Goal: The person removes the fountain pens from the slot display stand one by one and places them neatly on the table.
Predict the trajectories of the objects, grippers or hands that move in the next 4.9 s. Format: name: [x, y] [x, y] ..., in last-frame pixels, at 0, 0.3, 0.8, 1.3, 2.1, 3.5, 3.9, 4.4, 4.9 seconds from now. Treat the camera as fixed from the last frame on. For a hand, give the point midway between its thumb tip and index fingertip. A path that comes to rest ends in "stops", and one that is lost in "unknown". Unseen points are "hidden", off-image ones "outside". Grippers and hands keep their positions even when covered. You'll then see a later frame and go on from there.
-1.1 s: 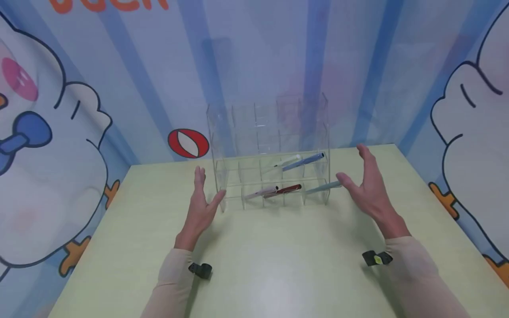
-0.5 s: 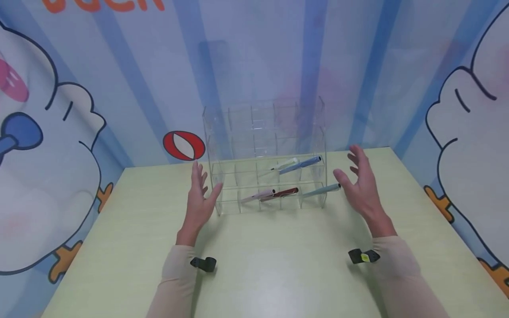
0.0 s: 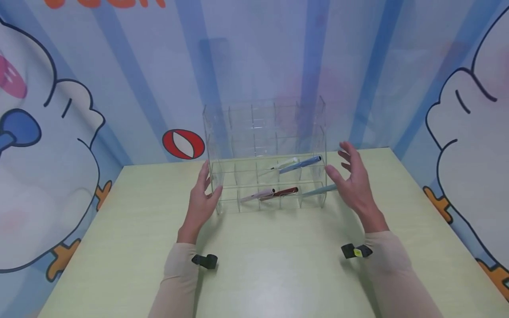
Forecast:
blue fountain pen: [301, 164] [301, 164] [301, 164] [301, 164] [300, 165] [317, 153] [325, 149] [333, 150] [327, 159]
right hand: [328, 154] [325, 152] [320, 152] [315, 156] [307, 158] [324, 149] [333, 146] [346, 145] [340, 151]

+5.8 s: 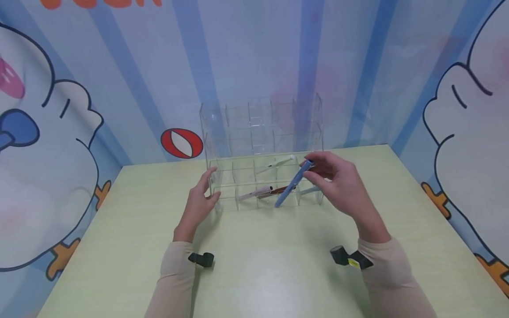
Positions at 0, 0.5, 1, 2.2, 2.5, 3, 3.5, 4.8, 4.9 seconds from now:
blue fountain pen: [293, 184] [284, 194] [280, 203] [265, 229] [261, 236] [260, 243] [259, 250] stops
right hand: [299, 167] [290, 174] [281, 179] [262, 198] [259, 205] [258, 212] [257, 218] [254, 223] [254, 223]

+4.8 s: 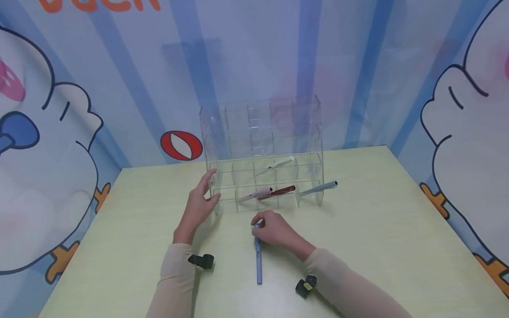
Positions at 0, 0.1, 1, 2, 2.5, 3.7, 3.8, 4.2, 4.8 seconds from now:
right hand: [254, 224] [254, 224] [250, 225] [249, 226] [248, 216] [270, 179] [272, 176] [277, 171] [288, 161]

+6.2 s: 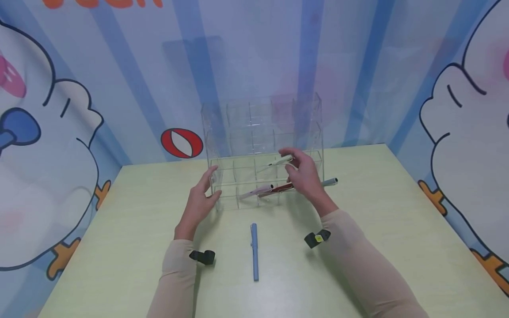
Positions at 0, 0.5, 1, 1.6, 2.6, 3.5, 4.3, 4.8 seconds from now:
white fountain pen: [277, 163] [277, 164] [276, 163] [279, 159] [292, 151] [300, 154] [291, 185] [290, 203]
right hand: [281, 158] [278, 159] [279, 158] [284, 152] [298, 146] [309, 141] [290, 162] [283, 179]

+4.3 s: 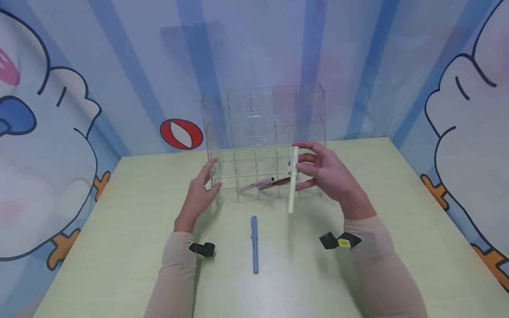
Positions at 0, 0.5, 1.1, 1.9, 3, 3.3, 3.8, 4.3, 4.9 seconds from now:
white fountain pen: [293, 179] [291, 197] [278, 220] [275, 230] [270, 235] [269, 236] [268, 238] [267, 242] [268, 244]
right hand: [291, 156] [284, 173] [270, 194] [270, 205] [267, 210] [266, 211] [263, 213] [263, 217] [263, 218]

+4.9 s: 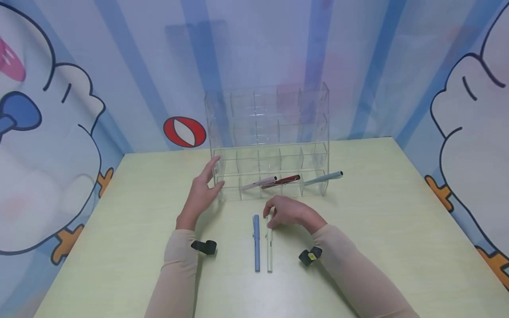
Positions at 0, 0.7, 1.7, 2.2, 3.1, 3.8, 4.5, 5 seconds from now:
right hand: [265, 217] [263, 215] [263, 197] [266, 192] [291, 164] [306, 157] [320, 161] [323, 174]

